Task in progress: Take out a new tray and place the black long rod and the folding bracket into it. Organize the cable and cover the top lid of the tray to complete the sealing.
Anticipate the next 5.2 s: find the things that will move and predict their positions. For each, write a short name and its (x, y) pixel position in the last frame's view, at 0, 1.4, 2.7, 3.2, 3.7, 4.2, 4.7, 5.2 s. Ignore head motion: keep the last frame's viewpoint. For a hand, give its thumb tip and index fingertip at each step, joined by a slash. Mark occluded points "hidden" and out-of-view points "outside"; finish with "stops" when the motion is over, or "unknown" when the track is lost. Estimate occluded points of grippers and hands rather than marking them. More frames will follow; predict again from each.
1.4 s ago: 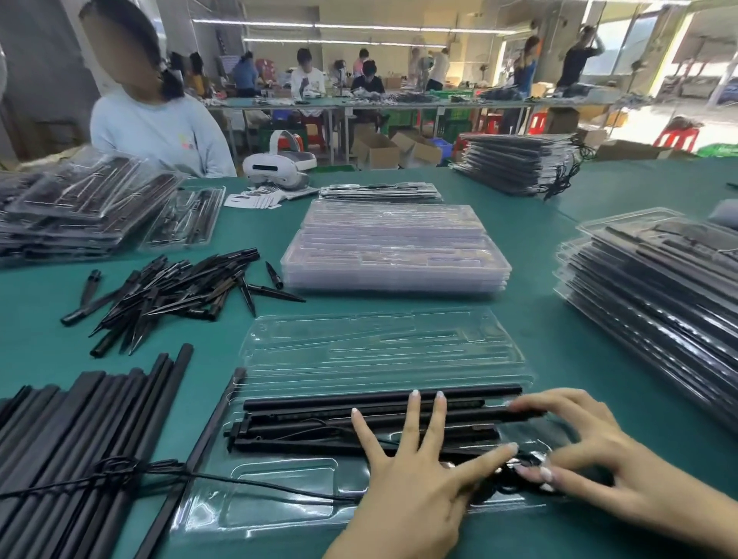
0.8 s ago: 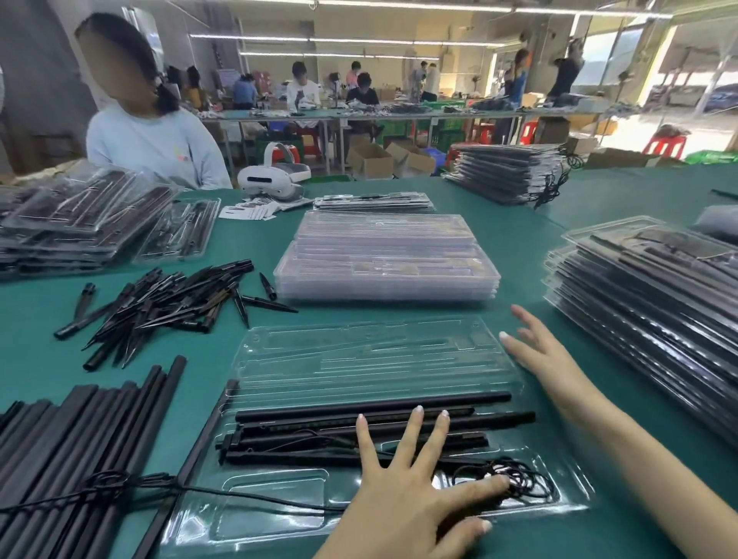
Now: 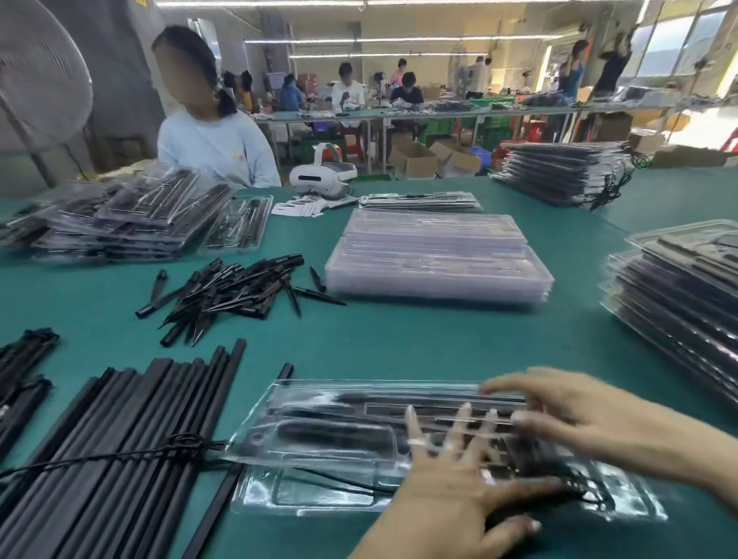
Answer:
clear plastic clamshell tray with black rods: (438, 447) (426, 449) (423, 449) (429, 453) (428, 452) (427, 455) (424, 440) (432, 428)
black cable with inline controller: (386, 492) (435, 490) (462, 503) (468, 507) (465, 507) (461, 508) (434, 482) (440, 462)
left hand: (541, 517)/(569, 478) (438, 448)/(465, 416) (545, 444)/(503, 354) (551, 448)/(510, 363) (548, 442)/(505, 362) (548, 450)/(507, 371) (415, 356)/(412, 333) (400, 402)/(380, 357)
right hand: (517, 418)/(476, 394) (516, 402)/(492, 360) (615, 476)/(623, 503) (619, 476)/(645, 514) (619, 469)/(638, 514) (613, 476)/(649, 520) (602, 454)/(619, 495) (599, 435)/(583, 426)

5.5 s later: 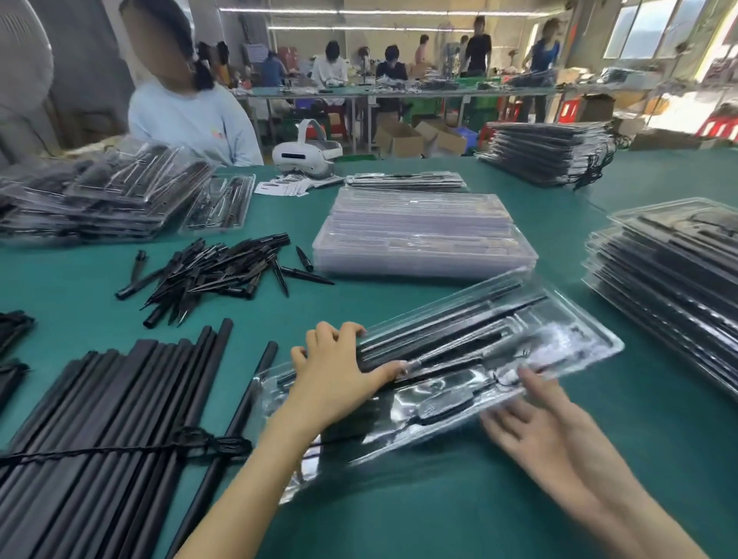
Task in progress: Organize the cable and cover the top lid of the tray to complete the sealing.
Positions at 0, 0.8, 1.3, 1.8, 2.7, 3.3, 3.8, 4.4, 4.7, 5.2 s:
clear plastic clamshell tray with black rods: (432, 375) (413, 379) (422, 394) (432, 392) (423, 397) (422, 395) (421, 399) (418, 386) stops
black cable with inline controller: (445, 403) (455, 353) (461, 355) (469, 359) (463, 354) (466, 359) (460, 363) (456, 357) stops
left hand: (408, 361)/(366, 330) (408, 360)/(390, 340) (419, 385)/(394, 358) (430, 383)/(399, 353) (420, 401)/(386, 360) (417, 404)/(390, 364) (416, 405)/(391, 370) (419, 409)/(391, 372) (415, 407)/(384, 376) (403, 390)/(349, 357)
right hand: (517, 377)/(503, 354) (427, 336)/(429, 342) (432, 353)/(437, 369) (442, 343)/(440, 368) (426, 362)/(442, 384) (433, 370)/(437, 382) (427, 372)/(435, 384) (423, 372)/(452, 382) (423, 367)/(455, 381) (427, 372)/(443, 375)

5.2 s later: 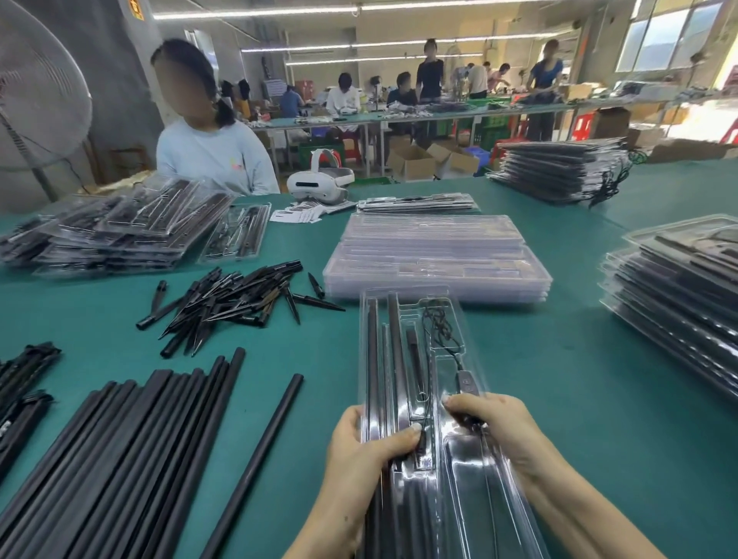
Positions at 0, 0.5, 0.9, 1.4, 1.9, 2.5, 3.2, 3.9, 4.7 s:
clear plastic clamshell tray with black rods: (429, 424) (414, 434) (410, 438) (408, 446) (406, 455) (398, 455) (393, 451) (395, 459) (377, 447)
black cable with inline controller: (467, 385) (447, 387) (434, 372) (427, 384) (422, 381) (419, 390) (409, 377) (411, 380) (399, 374)
left hand: (413, 424)/(359, 387) (399, 425)/(351, 382) (392, 411)/(338, 376) (394, 418)/(354, 399) (388, 425)/(353, 401) (387, 420)/(338, 389) (387, 421)/(328, 390) (388, 418)/(341, 390) (362, 408)/(311, 381)
right hand: (438, 404)/(455, 407) (457, 386)/(418, 426) (545, 550)/(436, 557) outside outside outside (560, 555)/(521, 499) (492, 558)/outside (452, 554)/outside

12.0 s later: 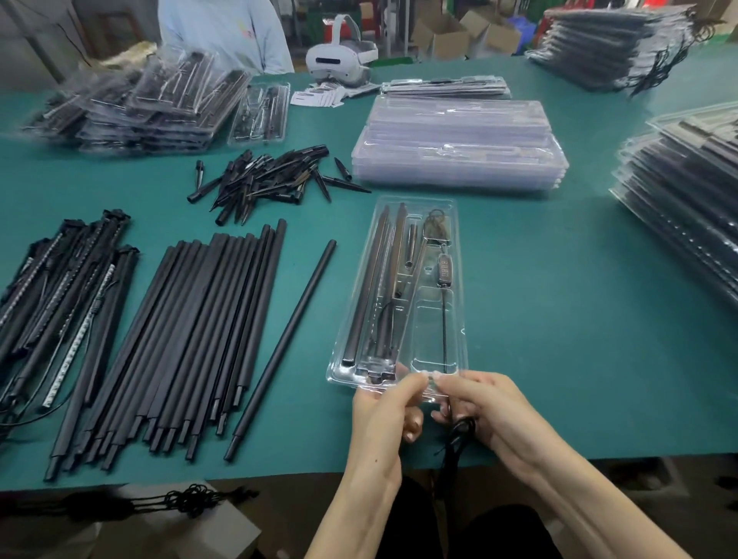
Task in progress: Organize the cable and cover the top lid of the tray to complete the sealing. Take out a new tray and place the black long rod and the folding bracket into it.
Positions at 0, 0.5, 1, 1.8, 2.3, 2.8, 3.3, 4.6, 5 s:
clear plastic clamshell tray with black rods: (406, 294) (391, 288) (393, 284) (440, 312) (502, 292) outside outside (639, 28) (639, 28)
black cable with inline controller: (444, 272) (439, 271) (439, 274) (465, 281) (512, 284) outside outside hidden hidden
right hand: (429, 379)/(452, 400) (429, 367)/(427, 411) (428, 376)/(434, 410) (453, 341)/(448, 342) (531, 338)/(525, 371) outside outside (424, 160)/(421, 161) (423, 159)/(422, 162)

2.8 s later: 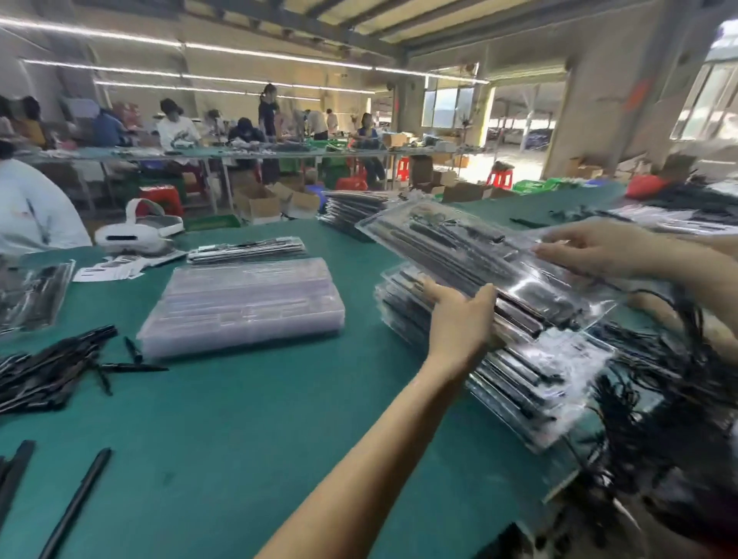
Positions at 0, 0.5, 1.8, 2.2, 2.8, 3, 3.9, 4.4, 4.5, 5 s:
clear plastic clamshell tray with black rods: (484, 267) (498, 317) (308, 254) stops
black cable with inline controller: (490, 240) (490, 286) hidden hidden hidden hidden hidden hidden hidden hidden
left hand: (489, 291)/(437, 281) (508, 333)/(447, 320) (217, 361)/(186, 329) (216, 362)/(183, 329) (215, 364)/(190, 328) (214, 364)/(189, 328) (215, 365)/(189, 327) (216, 365)/(193, 327) (215, 364)/(193, 327) (226, 388)/(206, 346)
right hand: (531, 247)/(524, 248) (528, 292)/(519, 270) (222, 326)/(222, 327) (221, 325)/(223, 327) (209, 331)/(224, 328) (206, 330)/(218, 330) (209, 324)/(217, 332) (210, 323)/(215, 330) (211, 322)/(216, 331) (215, 325)/(222, 333)

